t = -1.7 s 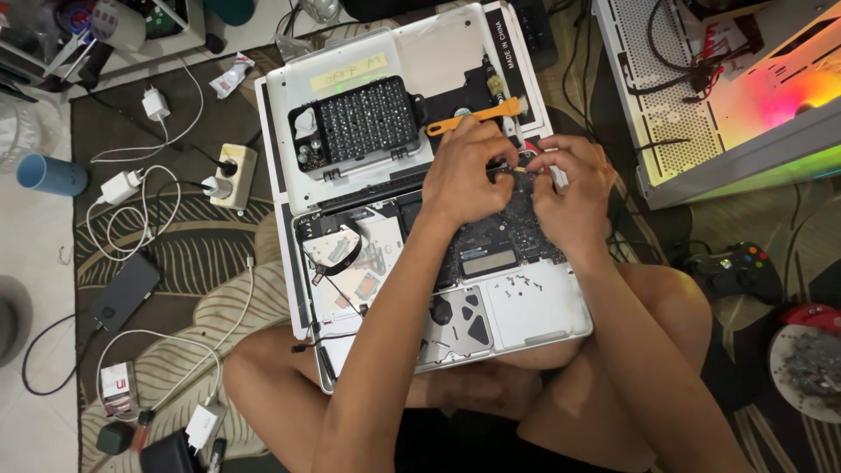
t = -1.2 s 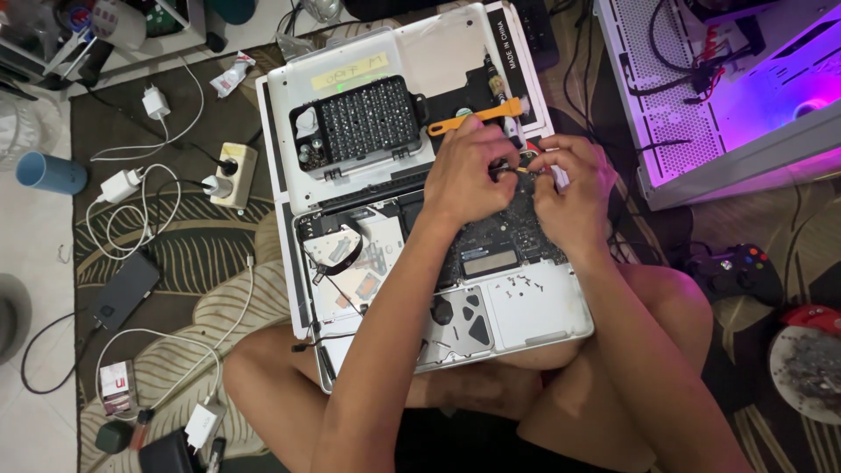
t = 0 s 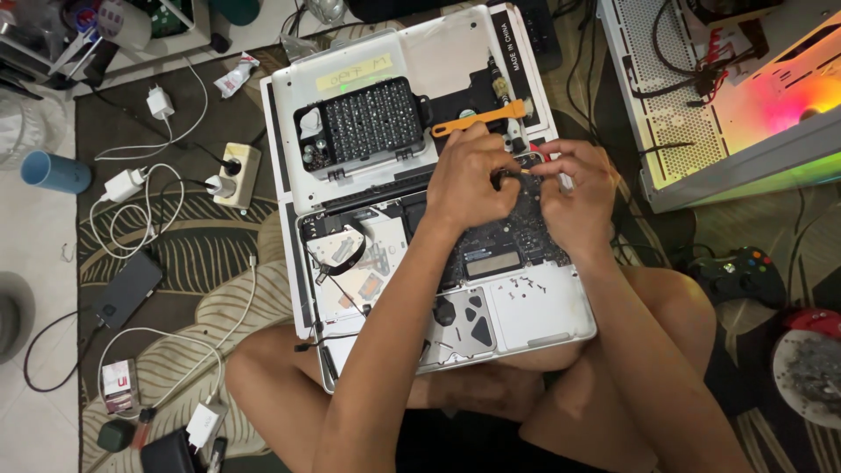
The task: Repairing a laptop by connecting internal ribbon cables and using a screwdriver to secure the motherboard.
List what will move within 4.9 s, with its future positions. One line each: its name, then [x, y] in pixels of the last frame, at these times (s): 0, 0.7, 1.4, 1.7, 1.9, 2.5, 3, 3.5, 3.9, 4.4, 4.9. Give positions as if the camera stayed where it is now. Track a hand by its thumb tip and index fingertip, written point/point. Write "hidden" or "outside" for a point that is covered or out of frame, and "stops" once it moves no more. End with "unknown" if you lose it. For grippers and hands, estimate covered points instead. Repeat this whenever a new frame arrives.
left hand: [508, 180]/[516, 176] [510, 183]/[518, 172] [506, 178]/[518, 171] [506, 179]/[517, 172] [506, 178]/[516, 173] [506, 180]/[517, 171] [506, 180]/[518, 172] [505, 173]/[518, 170] [464, 201]/[467, 175] [440, 310]/[414, 251] [430, 299]/[420, 265]
right hand: [553, 177]/[532, 178] [550, 175]/[536, 176] [553, 176]/[537, 175] [551, 175]/[536, 174] [548, 177]/[535, 177] [546, 178]/[538, 177] [547, 176]/[537, 178] [551, 176]/[539, 176] [545, 191]/[549, 166] [511, 287]/[507, 195] [506, 281]/[506, 191]

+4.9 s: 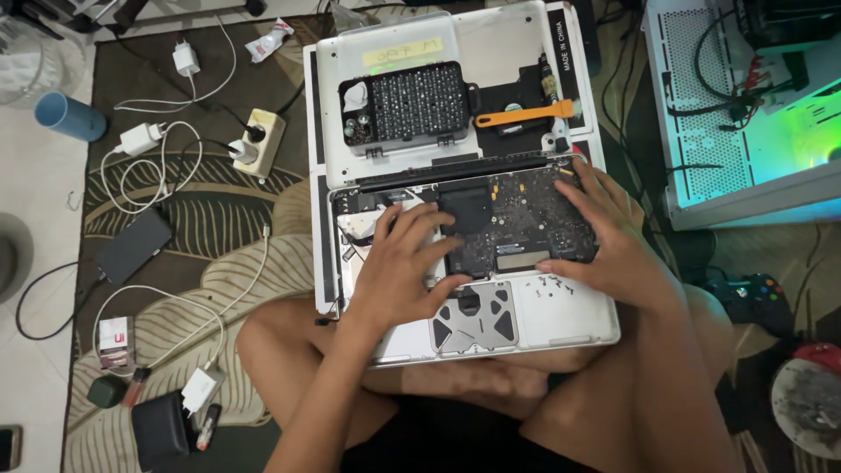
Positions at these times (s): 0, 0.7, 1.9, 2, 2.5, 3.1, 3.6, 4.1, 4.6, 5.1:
black flat ribbon cable: [363, 240] [379, 233] [410, 212] [410, 212] [408, 214] [407, 229] stops
left hand: [467, 281]/[460, 246] [480, 280]/[469, 274] [459, 256]/[464, 253] [459, 257]/[464, 251] [472, 274]/[460, 250] [471, 280]/[466, 247] [436, 314]/[448, 291] [317, 410]/[313, 391] [253, 379]/[254, 360] [268, 386]/[268, 372]
right hand: [542, 272]/[553, 183] [543, 275]/[558, 183] [543, 272]/[554, 182] [544, 271]/[554, 182] [544, 267]/[555, 180] [546, 248]/[567, 189] [553, 320]/[556, 299] [425, 355]/[423, 336] [397, 344]/[400, 331] [556, 116]/[551, 110]

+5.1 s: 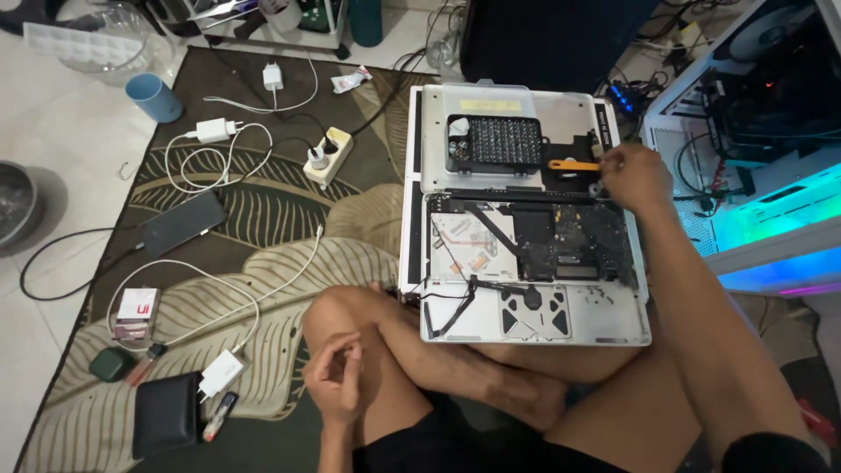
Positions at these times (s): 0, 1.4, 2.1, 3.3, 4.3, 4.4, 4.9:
black and white precision screwdriver: [601, 162] [679, 181] [644, 387] [641, 425] [645, 432] [647, 435] [665, 472]
left hand: [357, 351]/[360, 337] [357, 331]/[360, 319] [709, 390]/[721, 350] [596, 407]/[591, 407] [581, 400]/[579, 400] [580, 407]/[576, 405] [594, 428]/[596, 429]
right hand: [614, 167]/[608, 163] [690, 193]/[684, 184] [652, 400]/[622, 380] [655, 429]/[628, 412] [663, 437]/[639, 421] [663, 444]/[643, 425] outside/[666, 456]

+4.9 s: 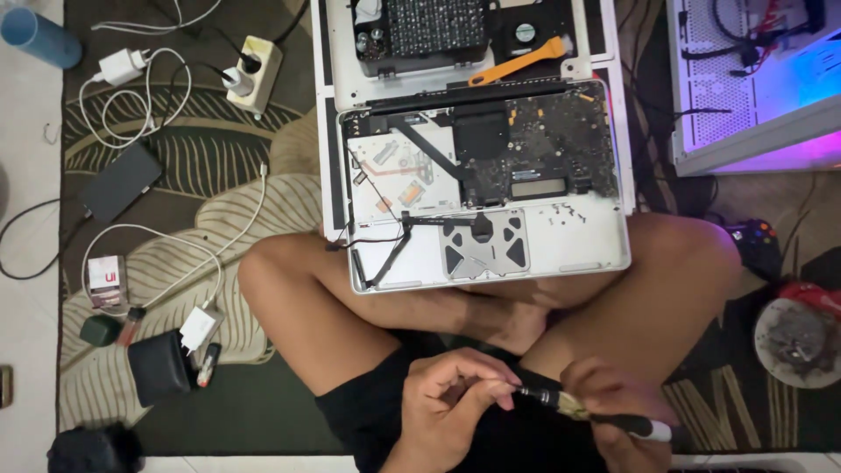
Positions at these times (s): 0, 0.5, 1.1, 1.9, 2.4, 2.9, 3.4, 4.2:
black and white precision screwdriver: [591, 415] [657, 333] [697, 279] [799, 177] [733, 127] [674, 145] [661, 149] [670, 135]
left hand: [502, 383]/[503, 385] [588, 307]/[588, 282] [610, 206]/[599, 193] [604, 215]/[606, 195] [574, 210]/[579, 203] [552, 194]/[552, 191] [554, 193]/[552, 191] [564, 203]/[554, 205]
right hand: [604, 433]/[586, 405] [668, 352]/[659, 333] [707, 289]/[706, 272] [807, 184]/[821, 167] [736, 129]/[732, 120] [646, 157]/[658, 146] [643, 160]/[647, 149] [647, 148]/[656, 142]

